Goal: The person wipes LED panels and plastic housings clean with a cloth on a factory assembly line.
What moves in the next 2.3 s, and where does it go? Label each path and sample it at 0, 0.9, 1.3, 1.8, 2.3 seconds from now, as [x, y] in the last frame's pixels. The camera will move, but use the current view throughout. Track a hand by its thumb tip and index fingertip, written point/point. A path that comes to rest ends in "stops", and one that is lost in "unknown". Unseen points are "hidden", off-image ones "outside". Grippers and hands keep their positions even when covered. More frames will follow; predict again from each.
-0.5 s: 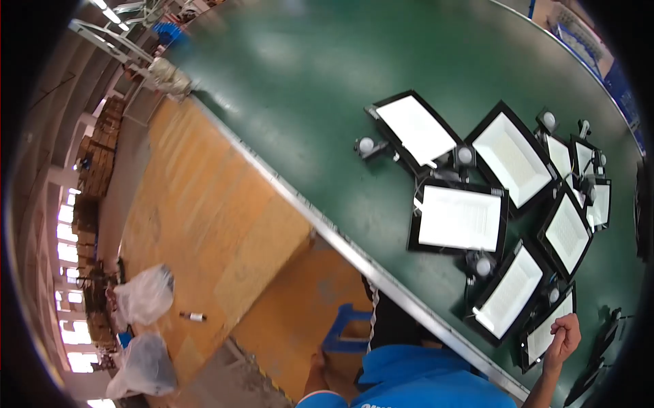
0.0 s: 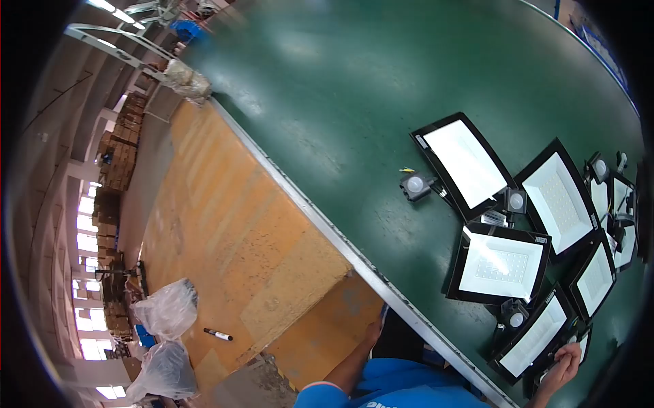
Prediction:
white marker pen: [219, 335] [220, 330] [266, 310] [430, 370] outside
black marker cap: [207, 330] hidden hidden [376, 366] hidden
left hand: [381, 318]/[380, 321] [215, 350]/[211, 337] [256, 349]/[254, 338] [387, 390]/[403, 370] [245, 262]/[244, 258]
right hand: [570, 350]/[564, 352] outside [339, 402]/[342, 380] [400, 399]/[387, 396] outside

